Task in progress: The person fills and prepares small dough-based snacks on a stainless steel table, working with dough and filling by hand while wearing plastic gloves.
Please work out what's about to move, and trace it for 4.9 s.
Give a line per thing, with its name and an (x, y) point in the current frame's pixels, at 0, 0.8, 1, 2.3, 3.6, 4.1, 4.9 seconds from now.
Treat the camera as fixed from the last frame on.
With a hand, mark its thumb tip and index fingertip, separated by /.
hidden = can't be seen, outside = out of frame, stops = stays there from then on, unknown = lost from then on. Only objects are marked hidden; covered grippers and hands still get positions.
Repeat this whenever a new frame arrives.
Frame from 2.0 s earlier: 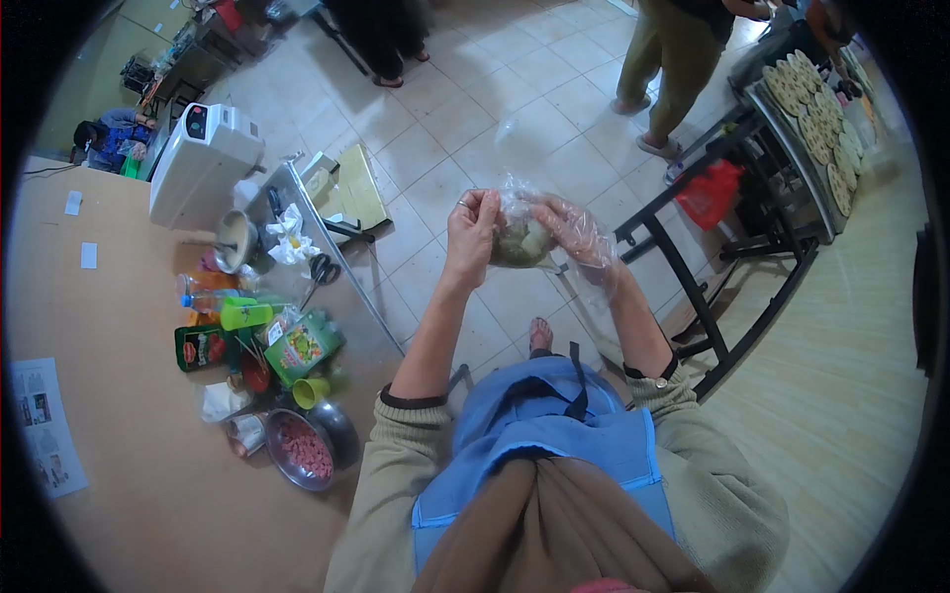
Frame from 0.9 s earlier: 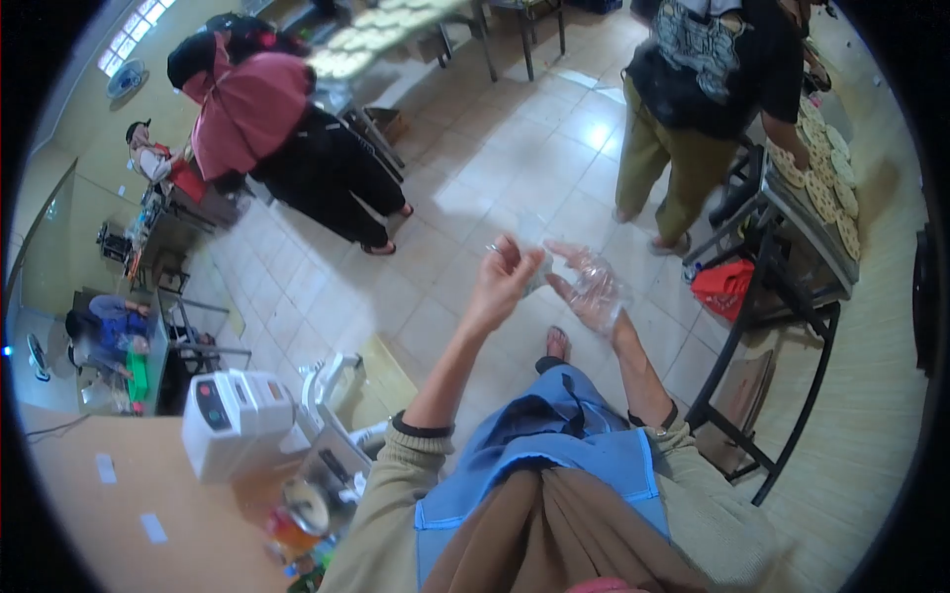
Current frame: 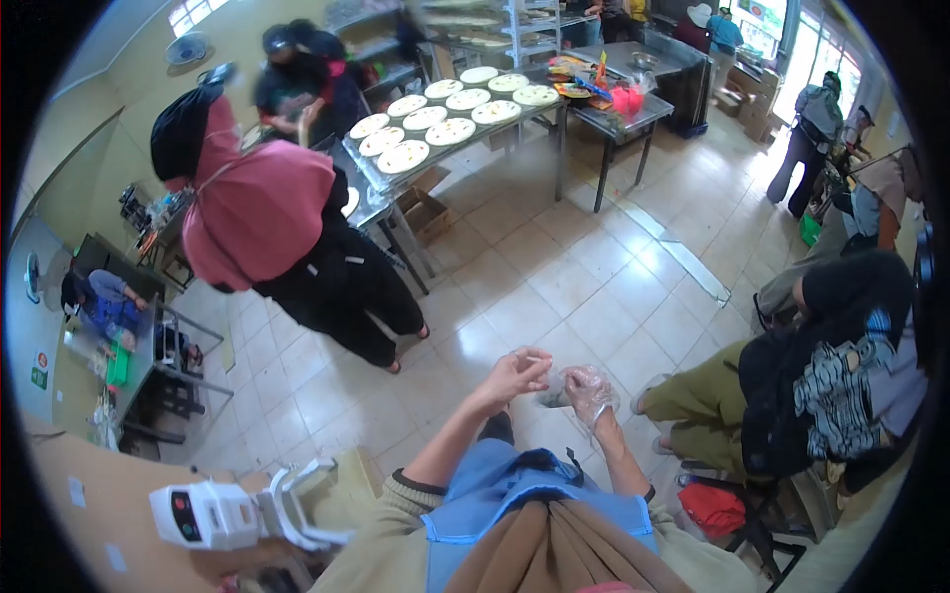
small plastic bag of green pepper slices: (554, 388) (548, 216) (559, 193) (593, 95) (588, 101) stops
clear outer plastic bag: (552, 384) (548, 211) (558, 188) (592, 94) (587, 100) (587, 104) (584, 95)
left hand: (547, 361)/(548, 358) (552, 220)/(549, 208) (560, 191)/(555, 189) (595, 95)/(595, 97) (585, 102)/(582, 104) (583, 106)/(580, 106) (580, 97)/(577, 99)
right hand: (569, 380)/(564, 375) (556, 207)/(553, 208) (564, 181)/(563, 183) (595, 91)/(595, 94) (591, 96)/(591, 99) (585, 96)/(585, 100) (585, 91)/(586, 92)

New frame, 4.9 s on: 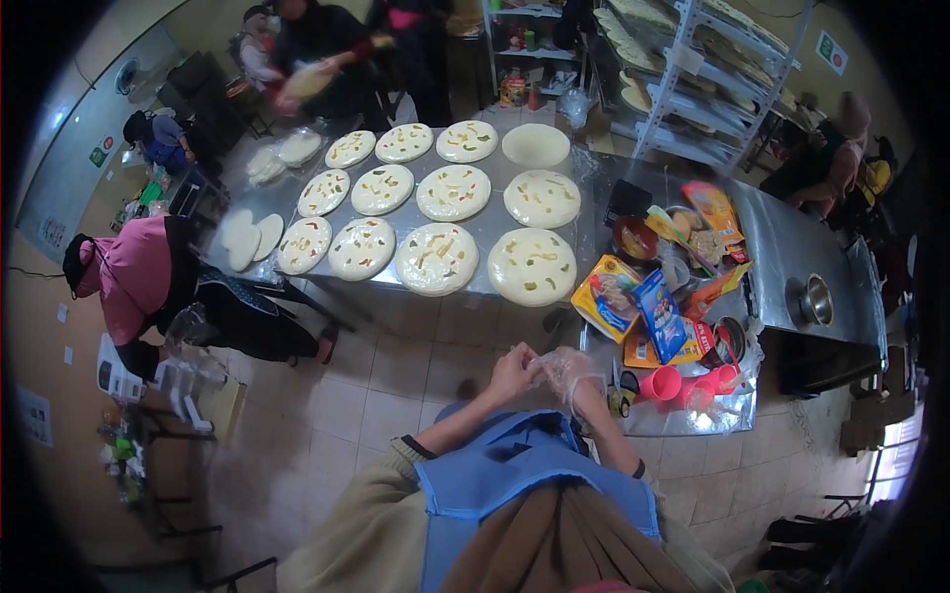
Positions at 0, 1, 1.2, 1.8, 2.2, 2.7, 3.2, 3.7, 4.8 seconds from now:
small plastic bag of green pepper slices: (540, 377) (508, 355) (514, 359) (519, 371) (520, 367) (517, 363) (527, 351) (539, 346) (546, 374)
clear outer plastic bag: (543, 369) (528, 348) (538, 350) (546, 368) (539, 367) (534, 365) (523, 357) (523, 354) (545, 374)
left hand: (538, 362)/(531, 362) (474, 338)/(518, 341) (485, 337)/(523, 339) (498, 349)/(511, 351) (500, 353)/(505, 350) (498, 354)/(494, 357) (482, 351)/(485, 355) (490, 352)/(484, 343) (530, 371)/(540, 351)
right hand: (551, 367)/(552, 368) (560, 339)/(542, 332) (581, 342)/(568, 336) (597, 379)/(592, 367) (572, 387)/(573, 366) (543, 384)/(544, 365) (554, 347)/(559, 324) (558, 336)/(556, 335) (544, 344)/(549, 345)

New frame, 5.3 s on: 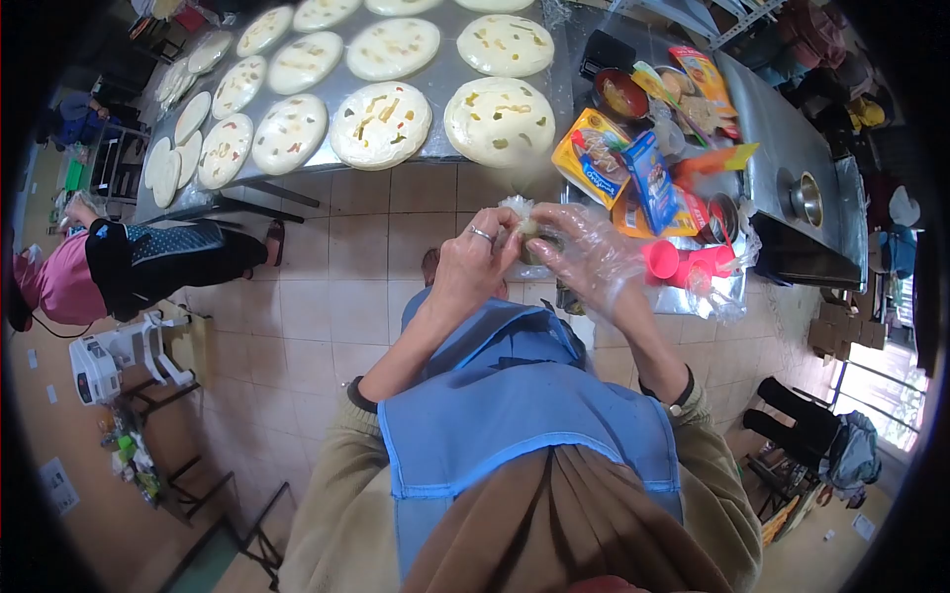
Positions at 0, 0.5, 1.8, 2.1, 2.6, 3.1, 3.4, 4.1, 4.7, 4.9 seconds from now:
small plastic bag of green pepper slices: (531, 237) (533, 239) (523, 257) (524, 255) (578, 257) (600, 262) stops
clear outer plastic bag: (528, 237) (533, 244) (524, 264) (525, 263) (577, 260) (599, 265) stops
left hand: (517, 240)/(509, 222) (526, 240)/(520, 220) (513, 239)/(506, 221) (519, 248)/(509, 228) (581, 246)/(576, 227) (603, 254)/(602, 236) (605, 250)/(602, 235) (601, 246)/(598, 232) stops
right hand: (539, 244)/(543, 217) (546, 245)/(547, 226) (535, 254)/(534, 238) (534, 259)/(533, 238) (590, 258)/(594, 242) (606, 268)/(613, 256) (607, 265)/(614, 256) (611, 257)/(611, 250) stops

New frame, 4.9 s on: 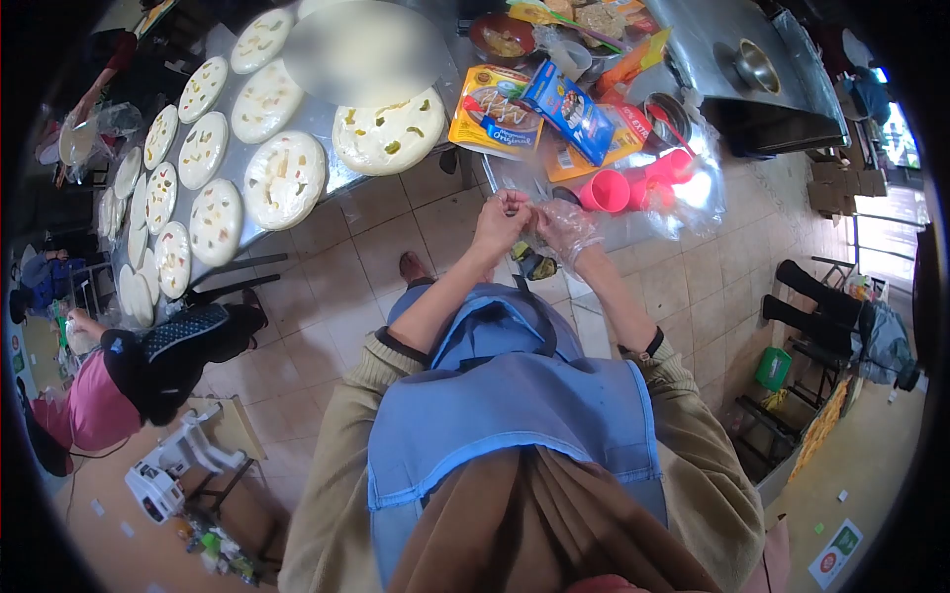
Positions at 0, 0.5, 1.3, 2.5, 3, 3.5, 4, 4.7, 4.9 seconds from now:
small plastic bag of green pepper slices: (531, 219) (534, 220) (548, 213) (555, 165) (583, 130) (559, 178) (544, 197) (519, 187) (519, 187)
clear outer plastic bag: (531, 222) (534, 223) (545, 213) (536, 177) (478, 157) (418, 127) (454, 105) (519, 10) (505, 7)
left hand: (527, 209)/(523, 200) (527, 206)/(529, 199) (529, 194)/(534, 189) (505, 206)/(504, 201) (433, 195)/(445, 184) (421, 176)/(439, 164) (449, 141)/(463, 129) (512, 51)/(522, 40) (501, 9)/(505, 2)
right hand: (539, 216)/(539, 213) (543, 218)/(546, 212) (562, 199)/(564, 195) (680, 123)/(657, 112) (659, 90)/(639, 87) (574, 189)/(577, 183) (576, 189)/(577, 185) (551, 69)/(550, 58) (552, 55)/(550, 46)

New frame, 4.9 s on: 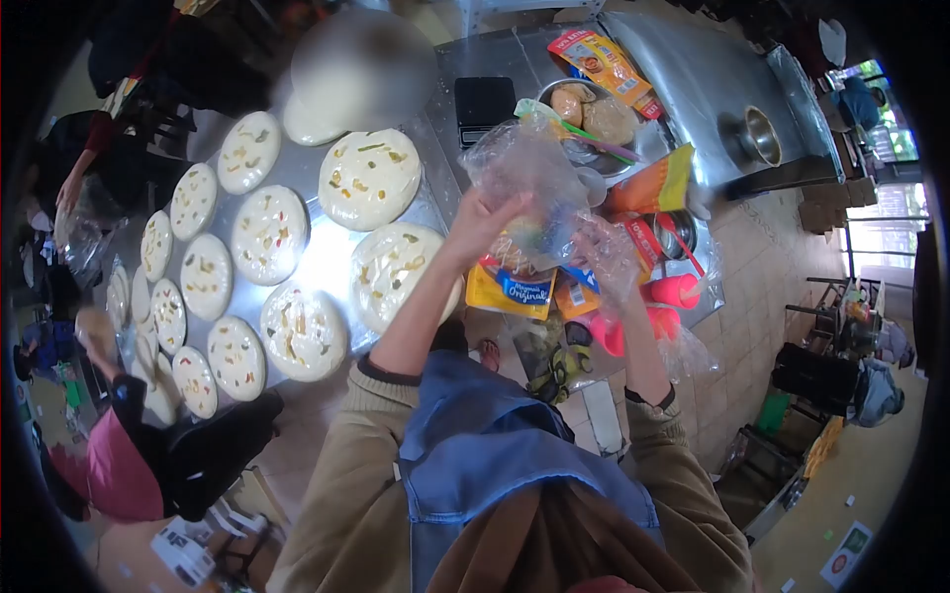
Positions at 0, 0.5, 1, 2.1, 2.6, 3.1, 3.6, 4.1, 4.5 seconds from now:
small plastic bag of green pepper slices: (537, 350) hidden hidden (560, 394) (553, 422) (561, 410) (557, 403) (550, 392) (562, 408)
clear outer plastic bag: (528, 178) (518, 152) (510, 159) stops
left hand: (528, 198)/(529, 176) (497, 163)/(507, 143) (490, 167)/(495, 157) (542, 402)/(534, 374) (556, 402)/(553, 396) (558, 405)/(556, 396) (558, 398)/(556, 385) (534, 365)/(541, 363) (551, 395)/(547, 381)
right hand: (577, 237)/(574, 218) (533, 167)/(533, 144) (529, 165)/(530, 145) (575, 396)/(578, 392) (566, 408)/(565, 393) (585, 389)/(586, 378) (567, 388)/(570, 381) (565, 390)/(562, 384) (575, 393)/(569, 389)

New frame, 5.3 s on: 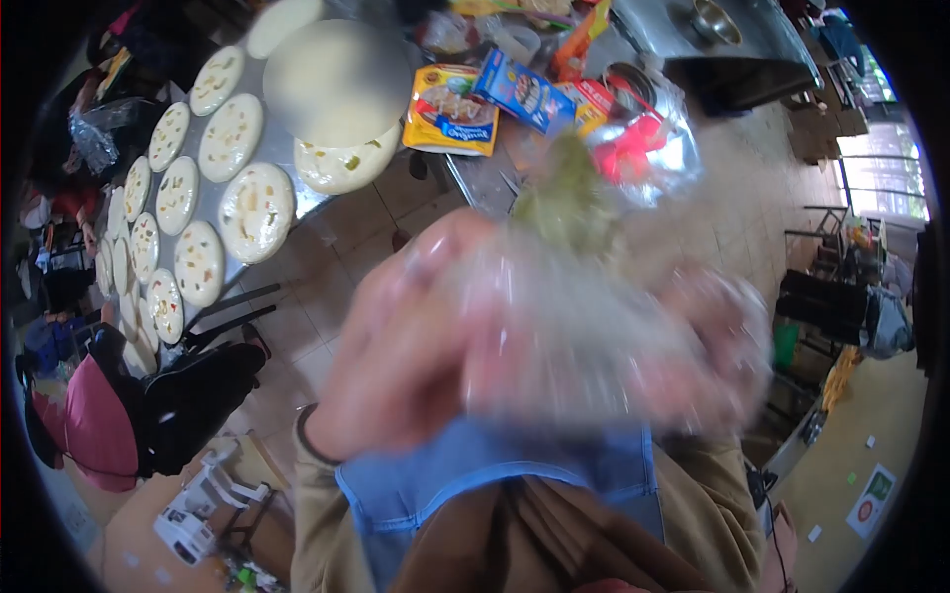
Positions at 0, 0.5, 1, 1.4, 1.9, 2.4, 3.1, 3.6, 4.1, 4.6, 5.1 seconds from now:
small plastic bag of green pepper slices: (564, 245) (578, 282) (548, 202) (503, 194) (499, 189) (485, 188) (355, 98) (272, 73) (272, 61) (273, 45) (299, 47)
left hand: (478, 257)/(509, 250) (539, 331)/(548, 304) (443, 175)/(465, 159) (446, 165)/(508, 155) (459, 169)/(489, 151) (435, 165)/(483, 159) (332, 93)/(374, 87) (256, 71)/(288, 66) (259, 73)/(286, 57) (263, 59)/(290, 41) (270, 50)/(303, 35)
right hand: (605, 343)/(606, 303) (578, 346)/(585, 299) (567, 160)/(556, 166) (604, 140)/(590, 99) (565, 195)/(554, 164) (540, 185)/(537, 165) (367, 85)/(362, 73) (284, 68)/(275, 58) (267, 42)/(273, 47) (270, 13)/(267, 23) (287, 0)/outside

